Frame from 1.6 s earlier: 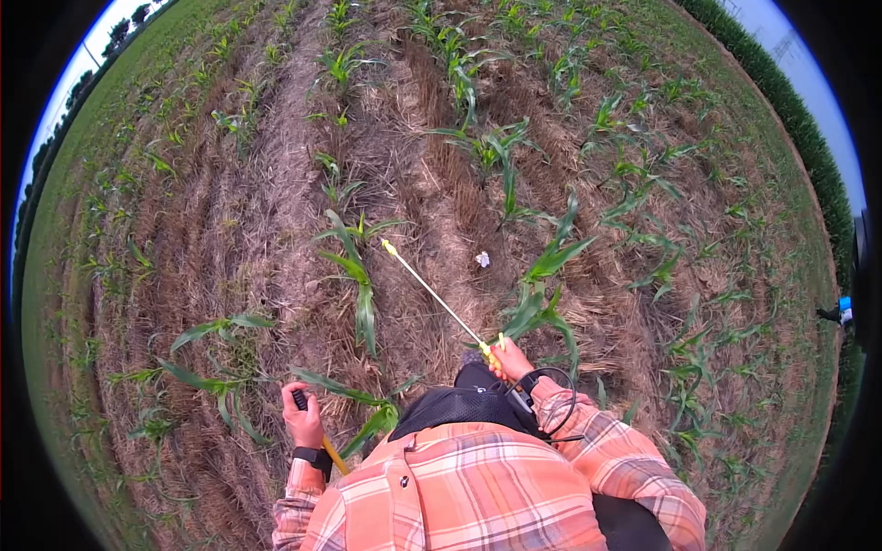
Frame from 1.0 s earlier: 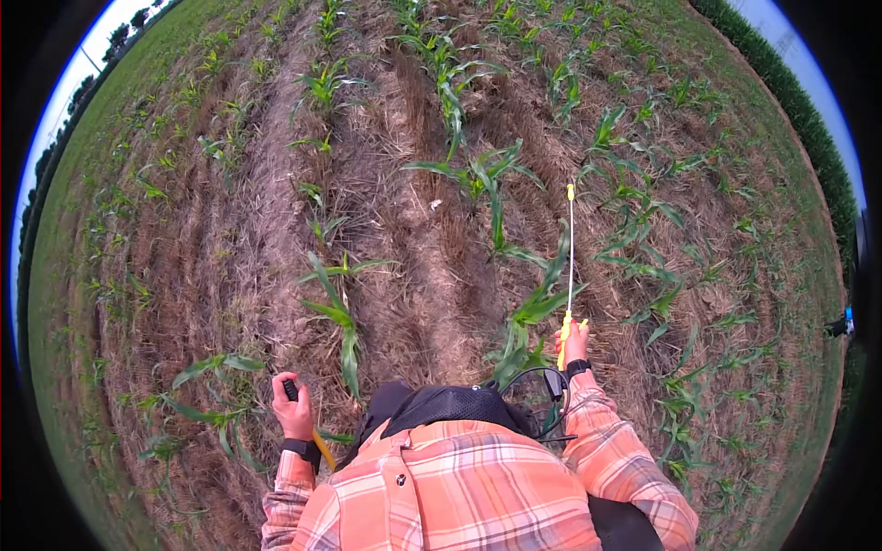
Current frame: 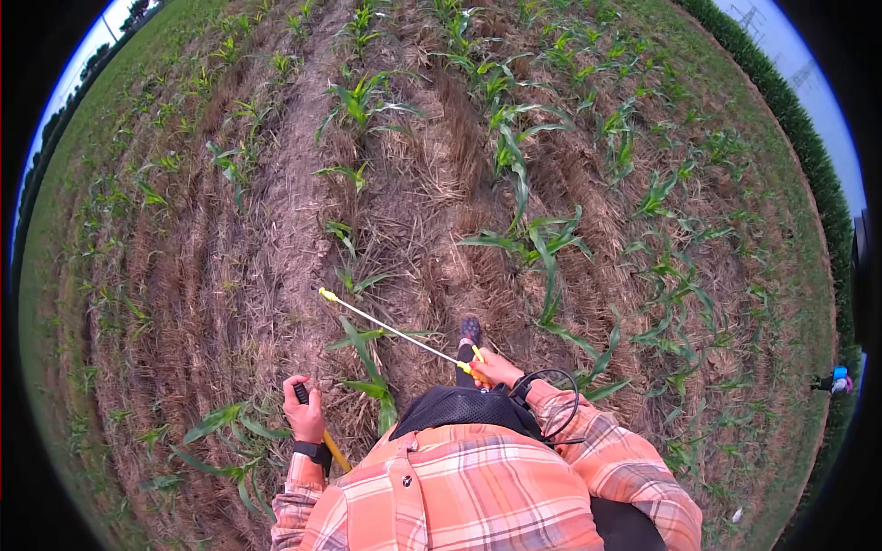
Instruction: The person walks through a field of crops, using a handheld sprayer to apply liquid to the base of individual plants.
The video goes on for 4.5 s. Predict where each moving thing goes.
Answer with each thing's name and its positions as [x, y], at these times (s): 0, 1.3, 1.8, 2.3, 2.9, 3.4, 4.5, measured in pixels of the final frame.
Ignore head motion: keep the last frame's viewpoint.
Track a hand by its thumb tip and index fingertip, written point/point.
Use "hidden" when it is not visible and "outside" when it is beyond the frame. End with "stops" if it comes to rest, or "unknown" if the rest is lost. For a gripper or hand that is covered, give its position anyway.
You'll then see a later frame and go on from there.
spray wand with yellow nozzle and grip: [407, 337] [523, 139] [385, 112] [440, 82] [536, 67] [437, 41] [473, 12]
yellow pump lever with black grip: [320, 427] [313, 186] [282, 143] [331, 110] [341, 34] [337, 55] [365, 4]
left hand: [313, 390]/[306, 382] [317, 162]/[313, 153] [284, 129]/[279, 122] [330, 97]/[328, 92] [340, 31]/[337, 25] [340, 48]/[338, 45] [366, 1]/outside
right hand: [469, 362]/[473, 362] [537, 172]/[536, 180] [429, 128]/[432, 134] [469, 102]/[472, 106] [539, 86]/[538, 92] [458, 53]/[460, 57] [482, 22]/[483, 26]

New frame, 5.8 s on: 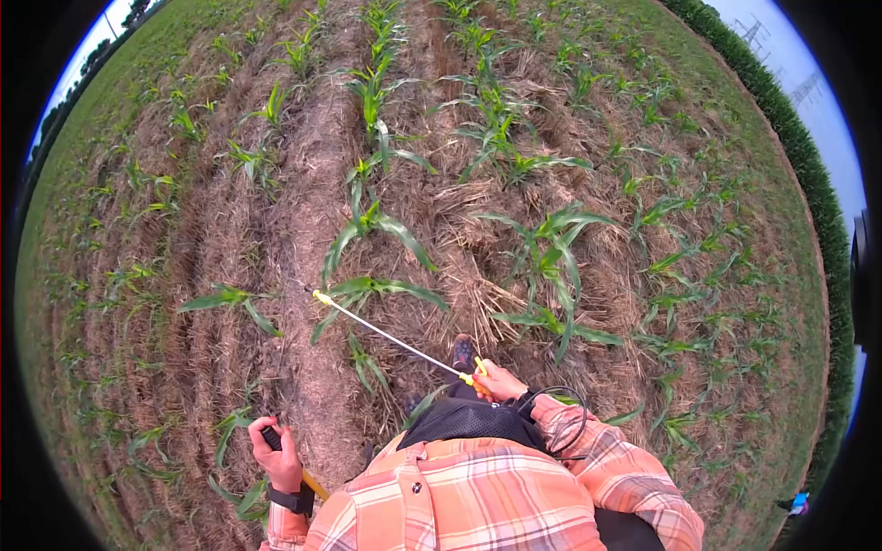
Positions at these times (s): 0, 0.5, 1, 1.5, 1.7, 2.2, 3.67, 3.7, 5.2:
spray wand with yellow nozzle and grip: [400, 343] [502, 230] [574, 196] [446, 142] [393, 149] [428, 111] [391, 40] [390, 39] [475, 14]
yellow pump lever with black grip: [295, 466] [353, 329] [317, 246] [310, 194] [296, 176] [332, 122] [335, 28] [332, 23] outside
left hand: [283, 429]/[272, 422] [348, 292]/[344, 280] [312, 217]/[308, 204] [314, 172]/[311, 163] [301, 159]/[298, 151] [335, 108]/[334, 101] [337, 26]/[335, 22] [334, 22]/[332, 18] outside
right hand: [472, 374]/[478, 375] [535, 274]/[536, 279] [580, 232]/[577, 238] [475, 174]/[477, 181] [437, 171]/[441, 177] [461, 134]/[464, 139] [426, 43]/[428, 48] [423, 41]/[426, 46] [482, 21]/[482, 24]

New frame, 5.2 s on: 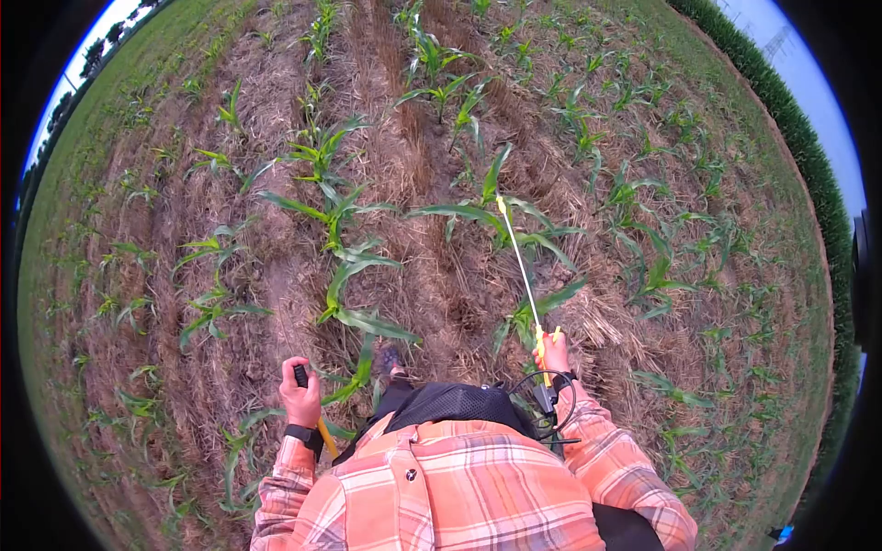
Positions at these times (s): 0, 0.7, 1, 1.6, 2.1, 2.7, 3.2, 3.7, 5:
spray wand with yellow nozzle and grip: [528, 285] [354, 254] [409, 195] [522, 136] [386, 117] [355, 104] [452, 53] [448, 41] [385, 14]
yellow pump lever with black grip: [316, 415] [229, 350] [273, 286] [247, 189] [276, 166] [273, 114] [306, 68] [297, 51] [305, 21]
left hand: [310, 373]/[306, 365] [229, 314]/[221, 306] [273, 254]/[269, 245] [245, 171]/[240, 160] [278, 147]/[274, 142] [273, 104]/[271, 99] [306, 61]/[304, 57] [298, 46]/[296, 43] [304, 18]/[302, 15]
right hand: [546, 333]/[547, 338] [415, 281]/[421, 285] [447, 227]/[450, 232] [533, 164]/[531, 171] [424, 134]/[428, 138] [394, 109]/[398, 112] [463, 67]/[463, 72] [455, 53]/[455, 58] [399, 20]/[400, 23]

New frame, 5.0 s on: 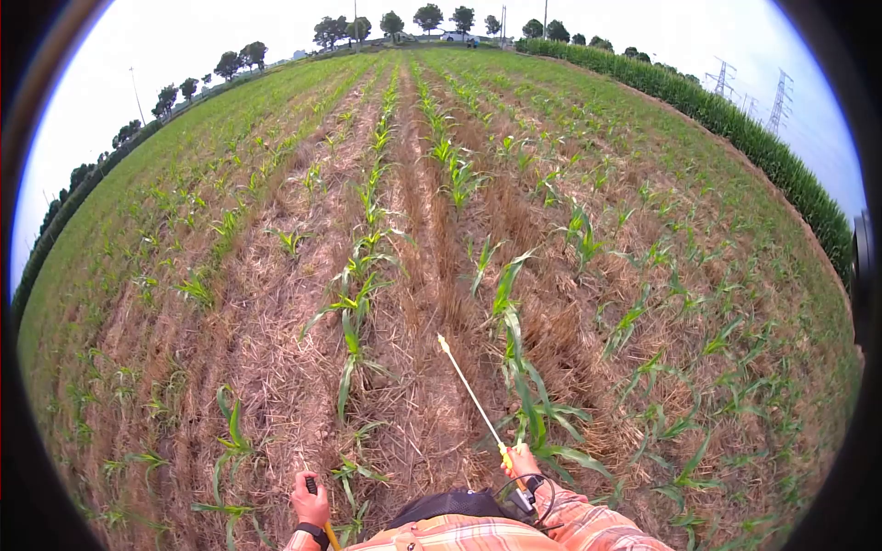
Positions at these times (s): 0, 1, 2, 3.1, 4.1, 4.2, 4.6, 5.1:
spray wand with yellow nozzle and grip: [480, 408] [485, 329] [417, 300] [460, 232] [418, 203] [436, 200] [492, 189] [472, 178]
yellow pump lever with black grip: [324, 515] [302, 409] [314, 331] [325, 241] [347, 197] [353, 191] [367, 175] [365, 170]
left hand: [319, 486]/[312, 478] [304, 378]/[299, 372] [314, 312]/[311, 305] [327, 230]/[326, 224] [350, 191]/[346, 187] [357, 185]/[352, 182] [372, 171]/[366, 166] [368, 166]/[366, 162]
right hand: [508, 447]/[510, 450] [502, 368]/[503, 373] [454, 325]/[456, 328] [471, 249]/[471, 256] [440, 216]/[443, 219] [455, 213]/[456, 217] [497, 204]/[496, 208] [478, 190]/[478, 193]

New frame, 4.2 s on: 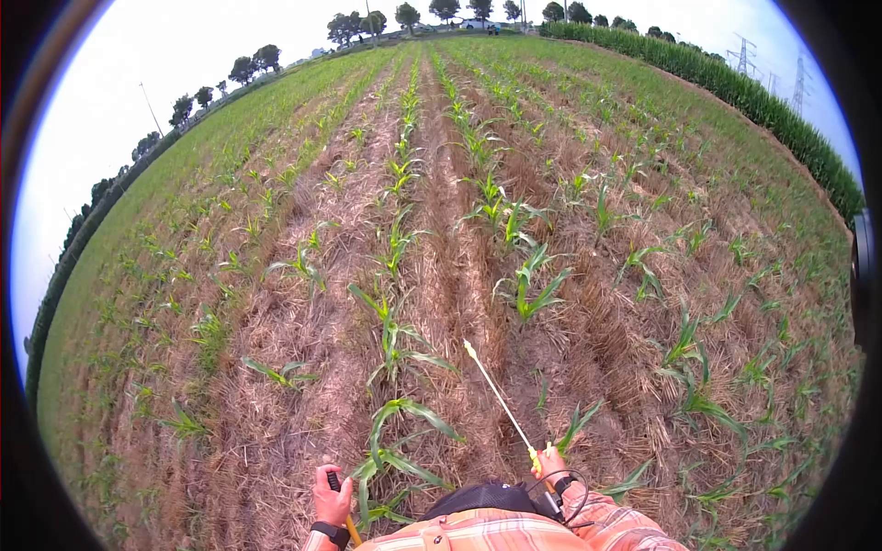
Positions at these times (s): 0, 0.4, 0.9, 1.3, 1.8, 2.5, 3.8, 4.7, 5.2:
spray wand with yellow nozzle and grip: [506, 409] [603, 372] [567, 341] [451, 321] [416, 323] [542, 251] [404, 227] [521, 184] [475, 172]
yellow pump lever with black grip: [345, 511] [364, 479] [359, 412] [333, 376] [338, 331] [374, 268] [334, 209] [377, 153] [376, 171]
left hand: [348, 480]/[337, 472] [373, 451]/[357, 438] [364, 384]/[359, 374] [338, 353]/[334, 345] [341, 313]/[338, 306] [377, 257]/[372, 247] [333, 204]/[329, 200] [376, 151]/[373, 147] [378, 167]/[376, 164]
right hand: [539, 450]/[540, 453] [609, 415]/[606, 420] [580, 384]/[579, 389] [485, 354]/[489, 358] [461, 338]/[467, 341] [552, 273]/[552, 280] [436, 231]/[440, 235] [526, 197]/[526, 202] [483, 180]/[486, 183]

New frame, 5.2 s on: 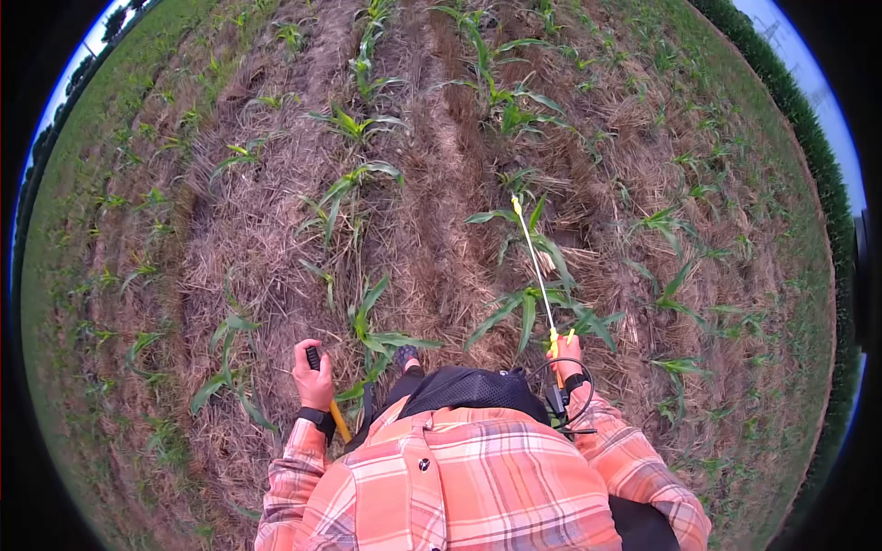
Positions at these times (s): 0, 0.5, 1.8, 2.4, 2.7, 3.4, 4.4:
spray wand with yellow nozzle and grip: [542, 285] [379, 269] [576, 144] [446, 93] [385, 89] [444, 43] [465, 21]
yellow pump lever with black grip: [328, 395] [259, 362] [360, 164] [316, 115] [314, 104] [356, 35] [344, 7]
left hand: [324, 356]/[317, 344] [257, 329]/[245, 317] [361, 142]/[358, 133] [320, 102]/[318, 94] [320, 92]/[317, 87] [358, 29]/[357, 24] [346, 4]/[344, 1]
right hand: [560, 334]/[562, 339] [444, 302]/[451, 305] [580, 178]/[577, 186] [472, 119]/[474, 124] [427, 103]/[432, 107] [470, 58]/[472, 62] [475, 33]/[476, 36]

